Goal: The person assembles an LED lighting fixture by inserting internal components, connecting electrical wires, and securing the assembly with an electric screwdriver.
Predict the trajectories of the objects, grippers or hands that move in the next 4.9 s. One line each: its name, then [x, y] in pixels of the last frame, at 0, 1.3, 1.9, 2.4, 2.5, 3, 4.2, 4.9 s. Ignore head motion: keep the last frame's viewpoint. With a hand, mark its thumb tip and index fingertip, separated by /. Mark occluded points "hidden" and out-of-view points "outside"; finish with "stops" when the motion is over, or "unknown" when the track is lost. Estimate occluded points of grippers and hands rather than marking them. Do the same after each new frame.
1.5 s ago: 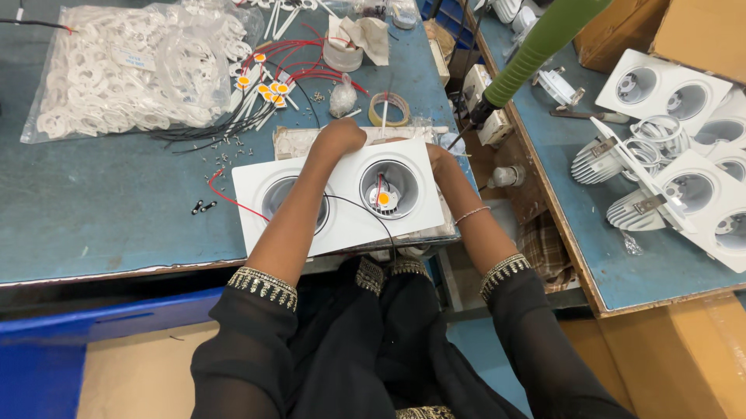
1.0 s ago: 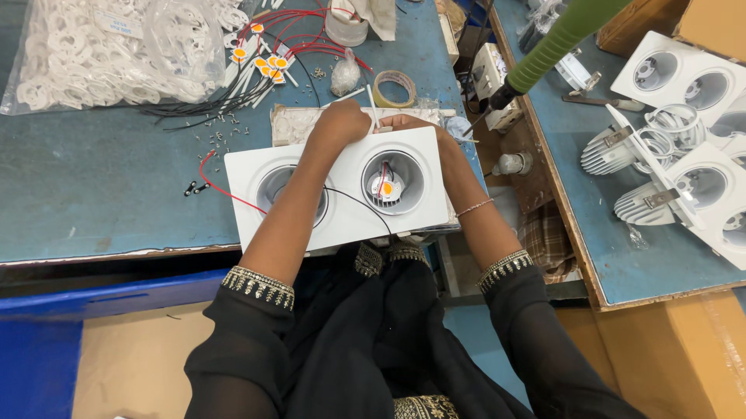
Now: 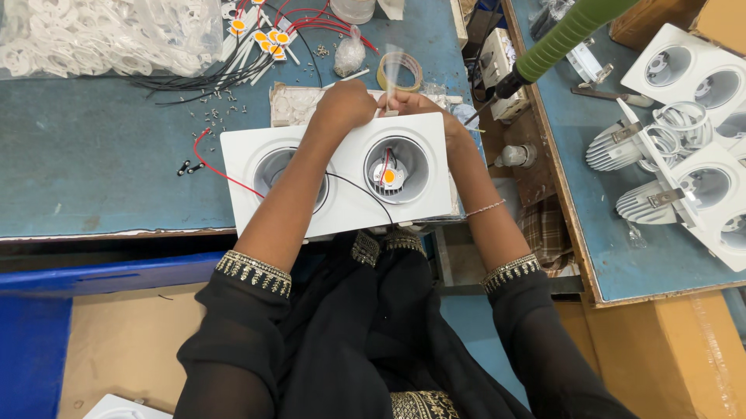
left hand: [369, 101]/[361, 102] [364, 102]/[360, 101] [366, 104]/[361, 100] [364, 103]/[360, 100] [365, 103]/[361, 100] [365, 101]/[359, 95] [361, 99]/[356, 95] [364, 91]/[348, 94]
right hand: [395, 109]/[387, 111] [387, 116]/[383, 119] [394, 121]/[377, 115] [400, 132]/[382, 132] [398, 128]/[379, 129] [406, 122]/[386, 128] [421, 118]/[393, 134] [427, 103]/[394, 118]

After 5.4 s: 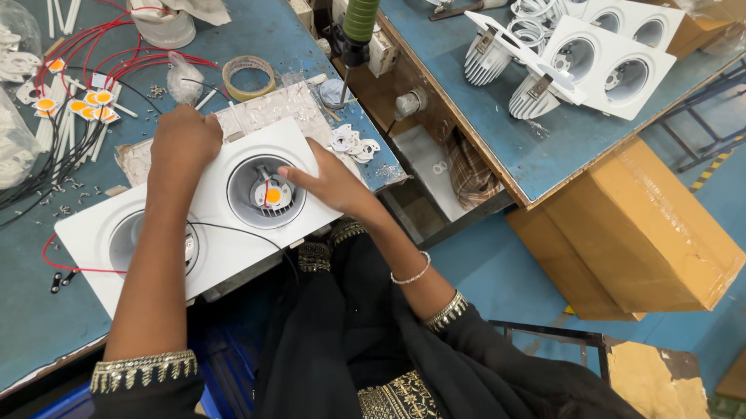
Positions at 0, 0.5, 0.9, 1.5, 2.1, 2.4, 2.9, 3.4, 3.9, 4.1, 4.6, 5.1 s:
white twin-socket LED fixture: [210, 219] [210, 221] [208, 220] [218, 220] [225, 220] [228, 223] [235, 214] [238, 211] [225, 222] stops
left hand: [212, 116]/[198, 126] [271, 189]/[259, 191] [263, 190]/[253, 192] [253, 198]/[248, 189] [256, 194]/[256, 190] [261, 190]/[259, 186] [267, 186]/[265, 179] [268, 181]/[262, 175] [262, 187]/[257, 185] [264, 193]/[256, 190] [270, 193]/[255, 188] [261, 194]/[260, 190]
right hand: [280, 172]/[284, 145] [285, 171]/[289, 149] [284, 171]/[289, 150] [290, 177]/[290, 152] [294, 175]/[302, 148] [290, 179]/[295, 166] [284, 186]/[276, 175] [285, 183]/[280, 176] [290, 189]/[277, 182] [289, 192]/[277, 184] [283, 198]/[276, 188] [293, 193]/[279, 183]

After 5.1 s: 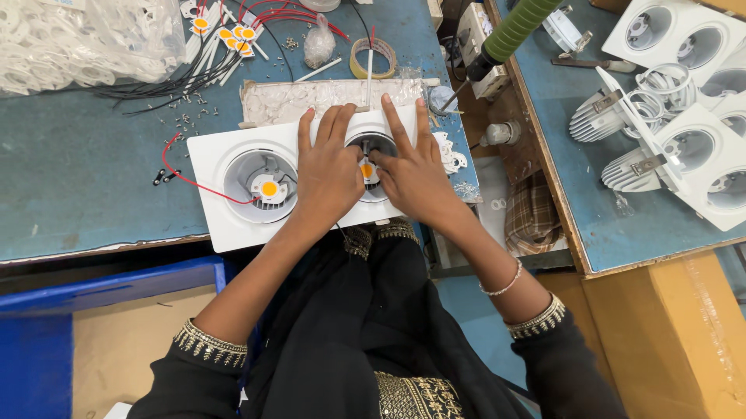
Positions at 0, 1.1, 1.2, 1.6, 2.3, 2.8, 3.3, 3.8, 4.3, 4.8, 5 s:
white twin-socket LED fixture: [312, 176] [317, 170] [314, 170] [318, 171] [316, 176] [315, 174] [323, 166] [322, 168] [323, 166] [324, 169] [332, 172]
small black clip with screws: [160, 177] [160, 177] [160, 177] [160, 177] [160, 177] [160, 177] [160, 177] [160, 185] [164, 178] [159, 106] [310, 112]
left hand: [357, 166]/[356, 161] [359, 164]/[359, 163] [358, 163]/[356, 163] [361, 166]/[361, 165] [354, 169]/[370, 158] [351, 166]/[360, 160] [359, 160]/[361, 160] [147, 190]/[138, 182] [159, 186]/[152, 183] [159, 125]/[164, 120] [310, 119]/[311, 116]
right hand: [382, 175]/[373, 162] [393, 109]/[379, 107] [389, 106]/[371, 104] [390, 102]/[368, 96] [387, 97]/[367, 96] [403, 136]/[417, 115] [398, 145]/[402, 122] [395, 148]/[401, 137] [397, 146]/[403, 139] [401, 149]/[423, 116] [395, 159]/[404, 117]

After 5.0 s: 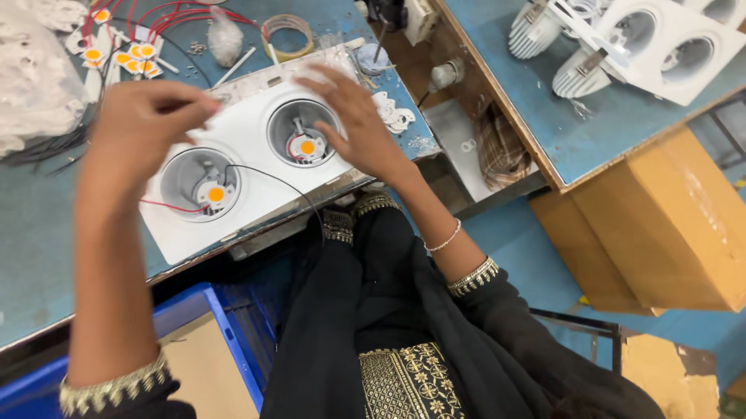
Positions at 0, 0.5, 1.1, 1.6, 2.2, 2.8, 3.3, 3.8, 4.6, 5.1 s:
green electric screwdriver: [389, 12] [389, 12] [389, 12] [389, 12] [389, 12] [389, 12] [453, 47] [346, 36] [303, 42] [302, 35]
small black clip with screws: [218, 104] [306, 115] [309, 117] [306, 123] [302, 124] [291, 122] [298, 121] [303, 126] stops
left hand: [206, 111]/[209, 107] [298, 116]/[293, 119] [305, 121]/[300, 113] [295, 129]/[293, 126] [292, 130]/[291, 130] [287, 127]/[284, 123] [290, 125]/[291, 120] [289, 128]/[285, 129] stops
right hand: [317, 128]/[308, 82] [314, 122]/[310, 103] [317, 125]/[318, 113] [324, 122]/[323, 105] [368, 74]/[386, 55] outside outside/[463, 22] outside/[360, 7] outside/[317, 13] outside/[310, 10]

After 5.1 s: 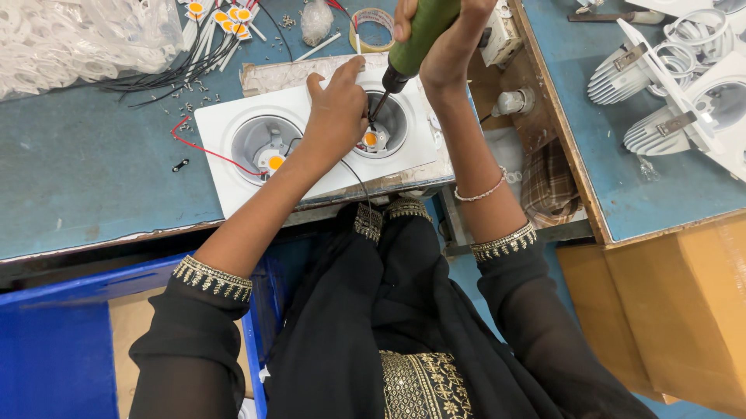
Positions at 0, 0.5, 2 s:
green electric screwdriver: [420, 35] [401, 29] [427, 27]
right hand: outside/[422, 11] outside/[395, 15] outside

